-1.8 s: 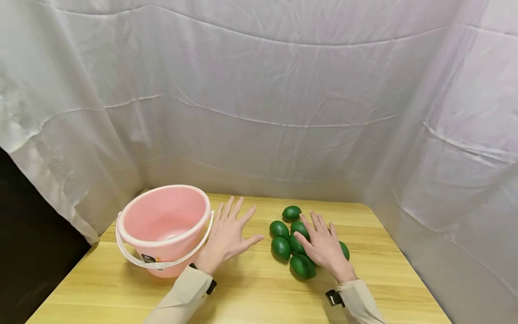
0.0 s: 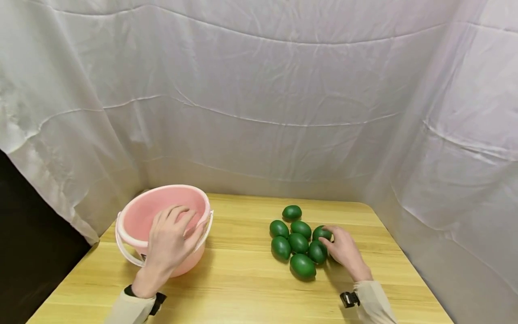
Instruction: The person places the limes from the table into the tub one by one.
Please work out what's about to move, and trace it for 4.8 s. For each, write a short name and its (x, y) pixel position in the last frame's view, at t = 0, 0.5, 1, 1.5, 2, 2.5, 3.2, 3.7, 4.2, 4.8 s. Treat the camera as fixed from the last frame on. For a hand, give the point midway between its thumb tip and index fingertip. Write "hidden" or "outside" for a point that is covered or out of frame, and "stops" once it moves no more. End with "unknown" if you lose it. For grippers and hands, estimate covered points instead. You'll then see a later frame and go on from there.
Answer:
green lime: (341, 251) (341, 251) (336, 251) (339, 240) (336, 223) (324, 212) (287, 202) (258, 207) (232, 204) (215, 204)
left hand: (201, 219) (175, 222) (161, 232) (153, 242) (152, 243) (152, 244) (150, 243) (145, 244) stops
right hand: (323, 233) (331, 240) (334, 243) (338, 236) (333, 219) (318, 207) (282, 200) (251, 206) (227, 203) (209, 202)

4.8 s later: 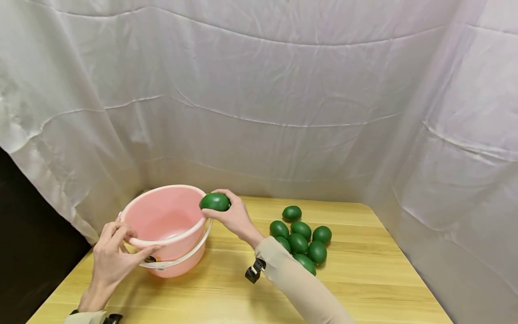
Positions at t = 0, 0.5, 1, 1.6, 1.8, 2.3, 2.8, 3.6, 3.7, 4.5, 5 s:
green lime: (215, 202) (202, 200) (192, 204) (191, 208) (191, 208) (178, 236) stops
right hand: (209, 202) (197, 198) (188, 203) (186, 206) (186, 207) (189, 204) (204, 206) (247, 210) (251, 209) (283, 220) (296, 238)

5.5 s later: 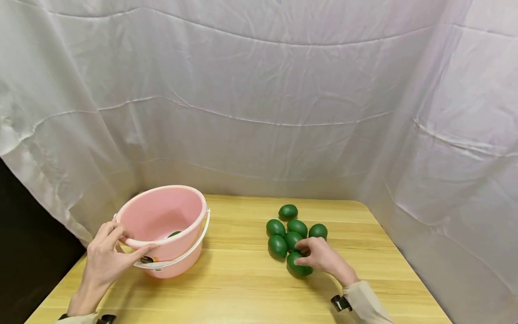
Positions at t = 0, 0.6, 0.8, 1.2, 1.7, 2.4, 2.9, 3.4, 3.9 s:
green lime: (299, 264) (296, 268) (298, 267) (296, 253) (293, 230) (275, 220) (259, 214) (248, 213) (237, 208)
right hand: (295, 255) (292, 268) (294, 267) (292, 255) (287, 229) (268, 219) (251, 213) (240, 211) (231, 208)

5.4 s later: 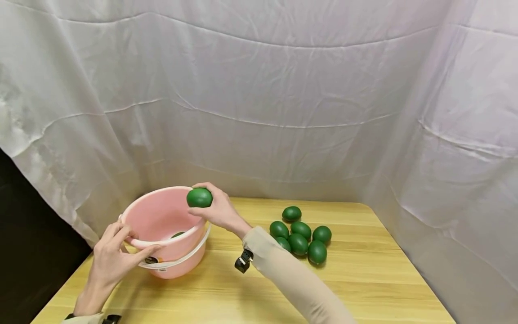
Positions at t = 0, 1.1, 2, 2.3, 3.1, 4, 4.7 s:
green lime: (200, 198) (188, 209) (171, 233) stops
right hand: (193, 199) (181, 209) (192, 204) (204, 204) (233, 214) (264, 226) (282, 242)

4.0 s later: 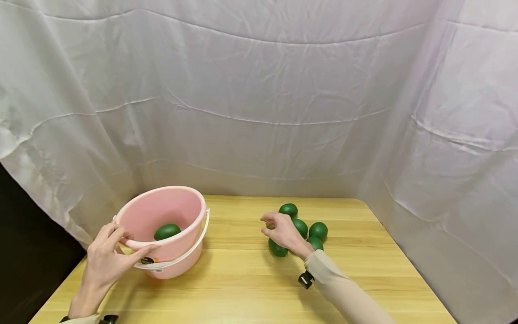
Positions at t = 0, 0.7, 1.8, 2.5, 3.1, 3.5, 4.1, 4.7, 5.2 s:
green lime: (278, 248) (278, 248) (266, 251) (264, 238) (260, 222) (251, 217) (236, 212) (220, 203) (210, 201)
right hand: (261, 224) (279, 239) (262, 250) (258, 239) (255, 220) (244, 216) (227, 211) (215, 203) (202, 199)

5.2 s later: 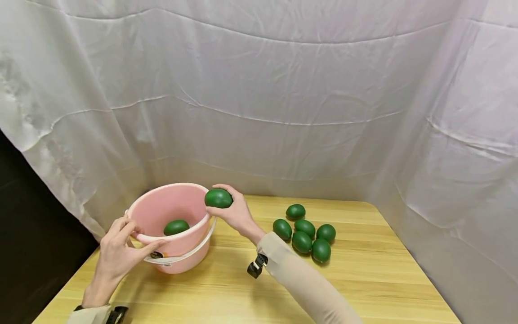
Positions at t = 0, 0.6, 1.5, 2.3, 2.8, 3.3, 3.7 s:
green lime: (219, 199) (205, 197) (200, 196) (193, 225) stops
right hand: (211, 197) (199, 197) (196, 195) (199, 192) (212, 195) (237, 201) (251, 202)

